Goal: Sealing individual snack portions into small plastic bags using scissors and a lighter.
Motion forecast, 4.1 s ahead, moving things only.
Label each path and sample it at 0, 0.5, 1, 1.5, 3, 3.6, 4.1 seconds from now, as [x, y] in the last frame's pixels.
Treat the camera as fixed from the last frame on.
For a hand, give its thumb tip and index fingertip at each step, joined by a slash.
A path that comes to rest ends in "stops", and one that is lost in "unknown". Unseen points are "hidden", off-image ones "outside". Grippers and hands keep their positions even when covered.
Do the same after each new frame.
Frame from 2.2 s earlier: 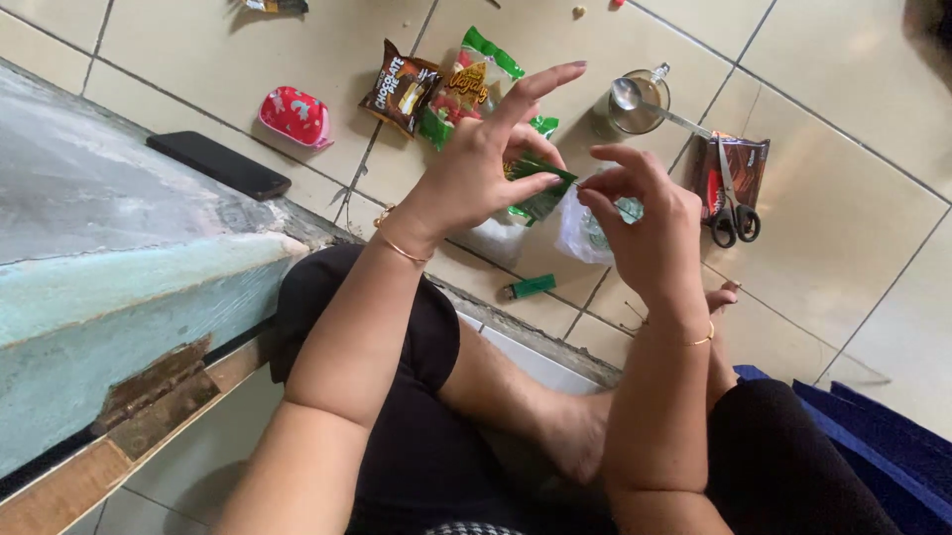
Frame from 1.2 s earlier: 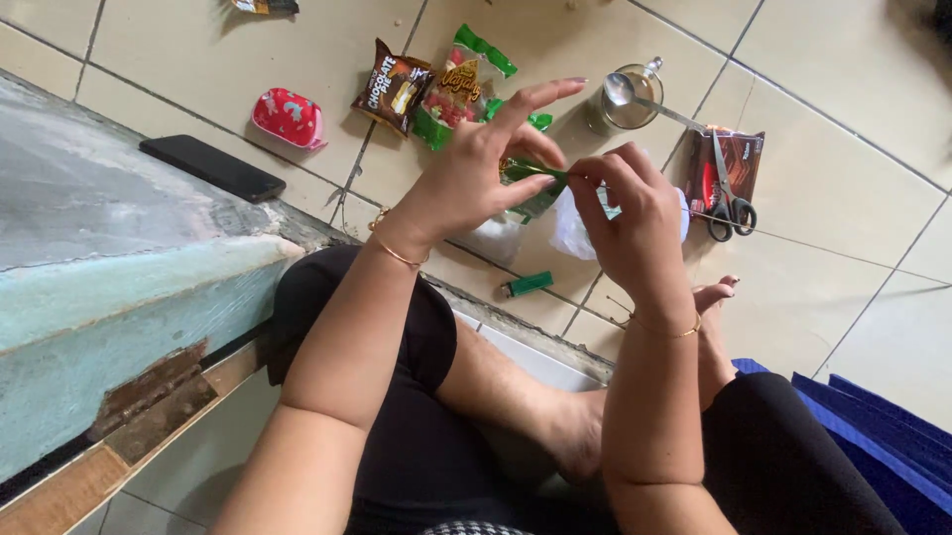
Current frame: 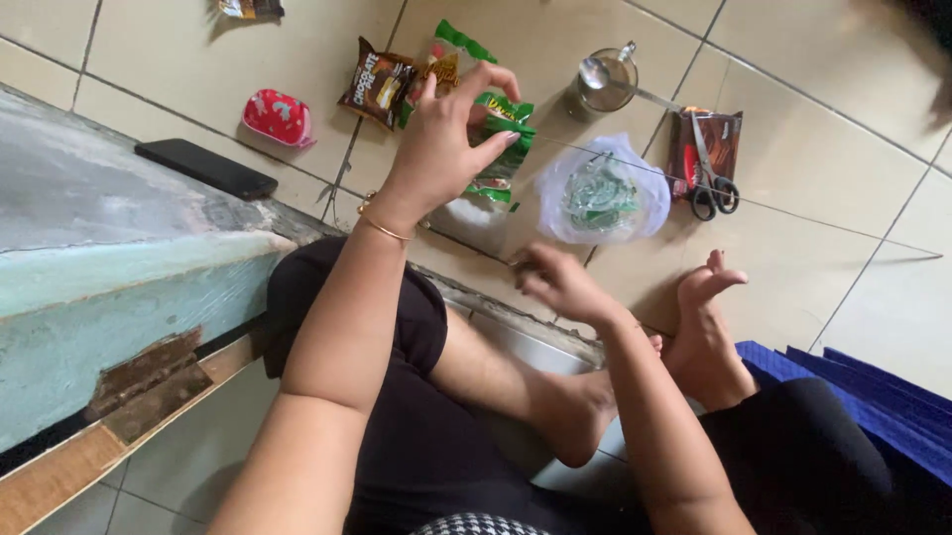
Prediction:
green and yellow fringed snack wrapper: [503, 152] [527, 163] [535, 164] [537, 167] [515, 151] [509, 191] [520, 196]
green lighter: [524, 269] [557, 214] [560, 207] [558, 208] [558, 216] [548, 204] [551, 204]
long thin stick: [729, 198] [762, 217] [751, 226] [748, 217] [732, 208] [727, 247] [718, 248]
left hand: [516, 133]/[510, 93] [536, 164]/[525, 127] [543, 167]/[526, 135] [541, 168]/[522, 142] [522, 141]/[511, 105] [521, 143]/[521, 103] [531, 156]/[530, 116]
right hand: [526, 281]/[517, 265] [575, 176]/[547, 207] [582, 179]/[553, 200] [586, 178]/[553, 188] [587, 194]/[561, 182] [566, 169]/[544, 186] [580, 179]/[555, 179]

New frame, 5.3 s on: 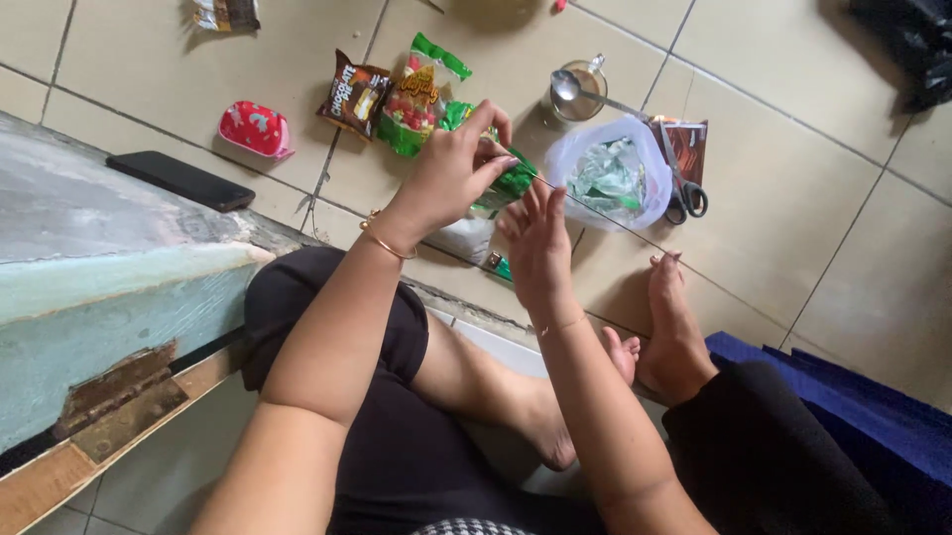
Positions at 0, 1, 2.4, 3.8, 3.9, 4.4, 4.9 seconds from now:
green and yellow fringed snack wrapper: [509, 180] [502, 160] [494, 160] [612, 227] [614, 230] [617, 261] [608, 258]
long thin stick: [692, 272] [688, 281] [695, 280] [661, 235] [661, 237] [663, 245] [715, 268]
left hand: [514, 163]/[502, 139] [516, 184]/[520, 174] [515, 175]/[510, 159] [632, 246]/[640, 229] [627, 245]/[635, 230] [629, 255]/[636, 245] [630, 269]/[647, 255]
right hand: [550, 193]/[530, 179] [540, 175]/[540, 167] [534, 176]/[540, 166] [664, 243]/[676, 235] [660, 248]/[674, 242] [677, 265]/[667, 252] [664, 265]/[658, 259]

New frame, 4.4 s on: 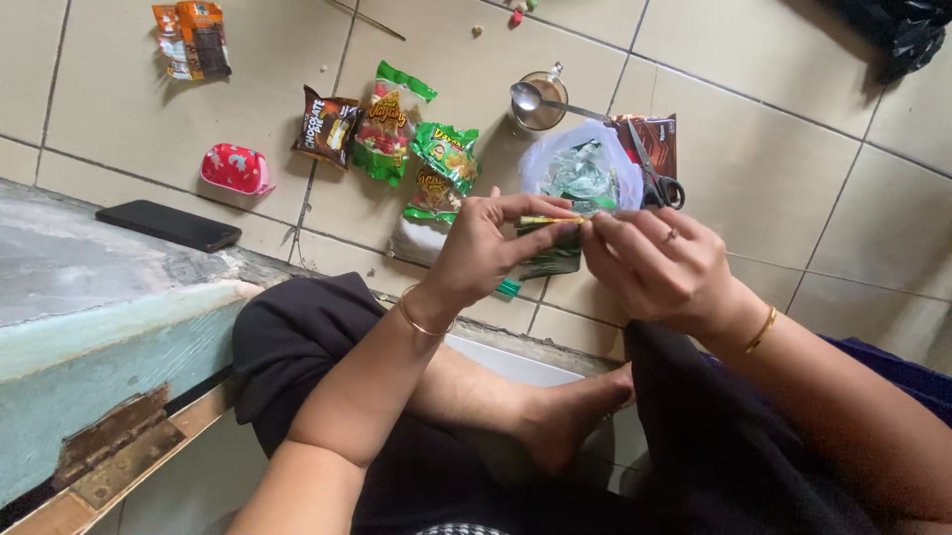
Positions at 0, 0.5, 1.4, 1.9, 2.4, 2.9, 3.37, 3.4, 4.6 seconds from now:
green and yellow fringed snack wrapper: [547, 242] [541, 240] [538, 245] [561, 210] [543, 200] [505, 207] [520, 240] [520, 239] [514, 201]
long thin stick: [589, 220] [641, 237] [749, 273] hidden hidden hidden hidden hidden [716, 342]
left hand: [562, 234]/[569, 223] [563, 249]/[575, 232] [553, 250]/[558, 239] [482, 191]/[512, 138] [587, 280]/[601, 202] [559, 225]/[542, 195] [558, 252]/[544, 248] [555, 251]/[539, 245] [536, 232]/[520, 198]
right hand: [602, 238]/[587, 228] [596, 240]/[591, 234] [582, 247]/[582, 229] [598, 229]/[598, 219] [612, 208]/[593, 214] [591, 205]/[593, 197] [568, 222]/[579, 217] [568, 222]/[575, 215] [579, 209]/[575, 206]

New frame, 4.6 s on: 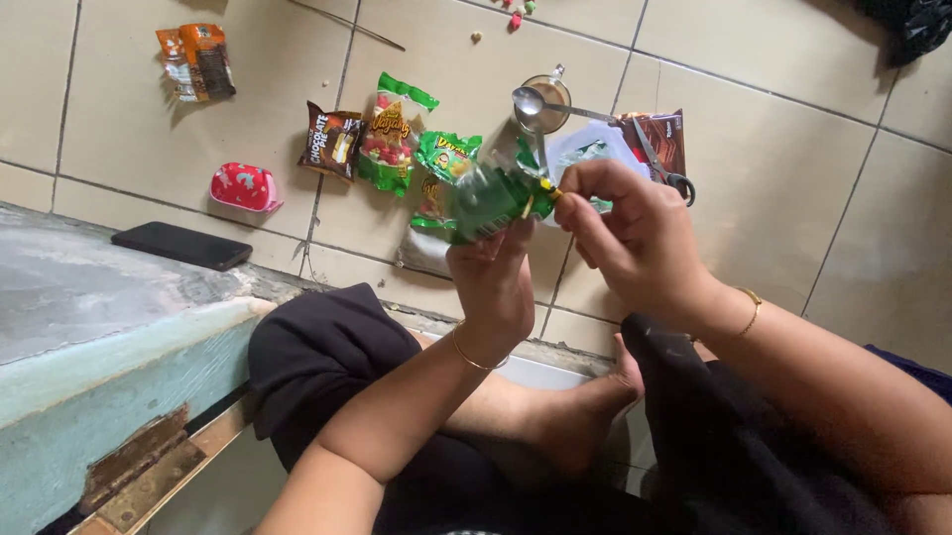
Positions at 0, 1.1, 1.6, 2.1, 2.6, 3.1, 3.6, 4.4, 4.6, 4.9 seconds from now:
green and yellow fringed snack wrapper: [501, 199] [489, 232] [512, 209] [523, 204] [521, 204] [525, 201] [525, 213] [521, 204] [527, 205] [528, 213]
long thin stick: [711, 333] [705, 334] [715, 330] [732, 294] [747, 259] [697, 327] [745, 271] [701, 329] stops
left hand: [526, 229]/[508, 195] [528, 223]/[527, 204] [452, 184]/[511, 119] [556, 214]/[554, 184] [546, 206]/[550, 189] [551, 214]/[544, 204] [555, 220]/[552, 211] [541, 207]/[537, 199] [544, 211]/[539, 204] [545, 219]/[548, 210]
right hand: [567, 204]/[563, 201] [566, 222]/[552, 232] [584, 199]/[584, 189] [578, 194]/[580, 185] [577, 200]/[578, 185] [582, 201]/[579, 188] [579, 203]/[579, 198] [568, 213]/[568, 195] [568, 215]/[565, 209] [570, 219]/[573, 206]

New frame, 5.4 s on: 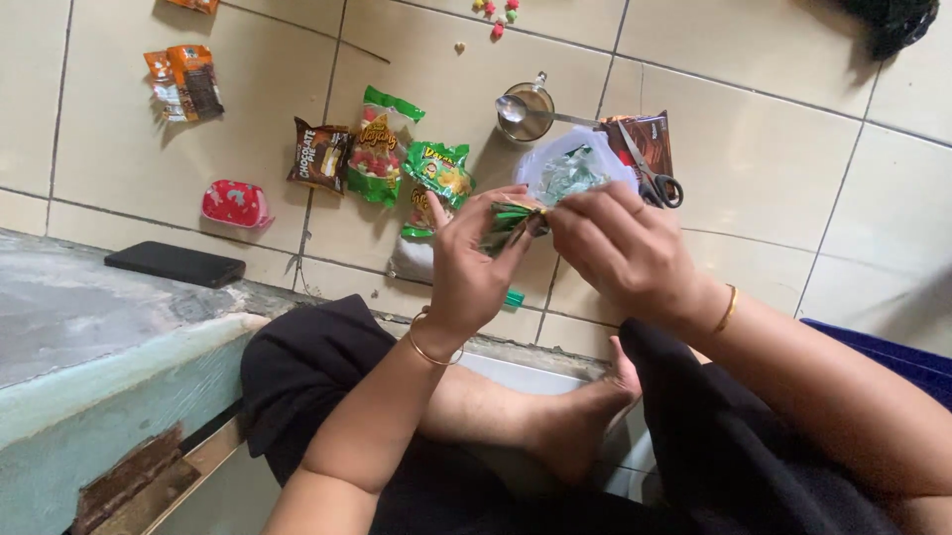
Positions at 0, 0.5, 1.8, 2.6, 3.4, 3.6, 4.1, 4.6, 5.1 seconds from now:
green and yellow fringed snack wrapper: [513, 223] [511, 227] [540, 220] [516, 269] [541, 325] [539, 334] [516, 301] [512, 296] [553, 197]
long thin stick: [736, 238] [758, 299] [699, 327] [659, 294] [705, 326] [709, 320] [722, 303] [736, 285] [737, 271]
left hand: [535, 229]/[536, 214] [527, 218]/[534, 206] [519, 237]/[523, 240] [559, 263]/[558, 238] [555, 270]/[534, 269] [550, 284]/[528, 279] [543, 265]/[522, 263] [535, 247]/[527, 250] [534, 235]/[519, 227]
right hand: [567, 228]/[557, 209] [565, 232]/[549, 209] [577, 225]/[584, 210] [574, 255]/[563, 255] [567, 274]/[561, 271] [562, 287]/[555, 282] [556, 276]/[545, 280] [555, 255]/[552, 241] [558, 235]/[569, 211]

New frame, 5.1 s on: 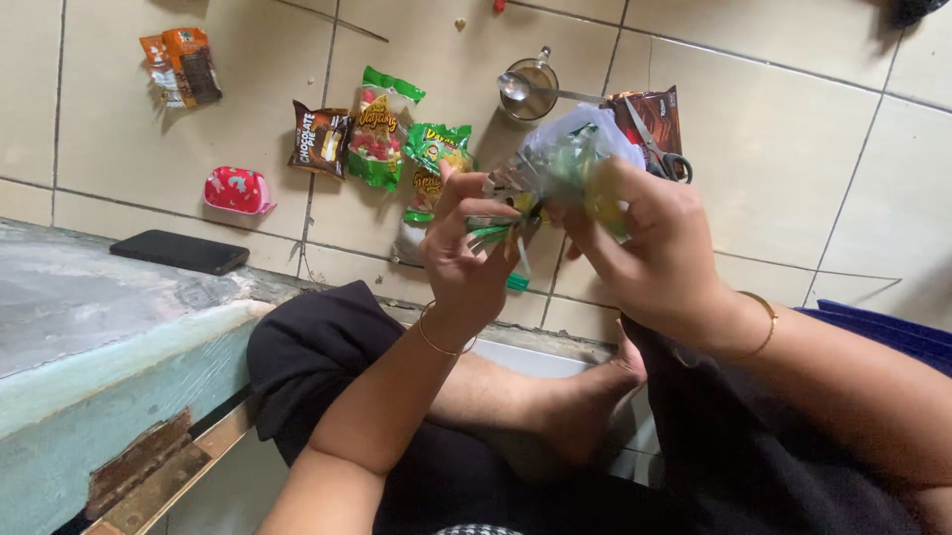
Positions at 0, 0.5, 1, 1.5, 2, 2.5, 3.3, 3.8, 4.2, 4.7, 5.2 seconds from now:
green and yellow fringed snack wrapper: [547, 186] [525, 171] [503, 201] [513, 215] [503, 188] [523, 217] [563, 161] [561, 163] [558, 148] [556, 165] [529, 216]
long thin stick: [736, 257] [742, 259] [725, 250] [736, 241] hidden hidden [726, 252] [739, 248] [729, 252] [730, 243] [759, 257]
left hand: [530, 226]/[514, 217] [532, 237]/[512, 222] [511, 235]/[485, 198] [541, 219]/[535, 187] [519, 199]/[522, 187] [529, 208]/[532, 191] [529, 212]/[529, 196] [546, 243]/[534, 193] [542, 216]/[523, 187] [537, 220]/[524, 203] [533, 229]/[532, 237]
right hand: [553, 225]/[564, 199] [559, 217]/[582, 173] [543, 241]/[532, 210] [556, 220]/[547, 204] [561, 205]/[540, 190] [556, 226]/[548, 208] [570, 203]/[574, 178] [571, 202]/[576, 180] [566, 205]/[609, 165] [565, 196]/[579, 171] [554, 217]/[540, 215]

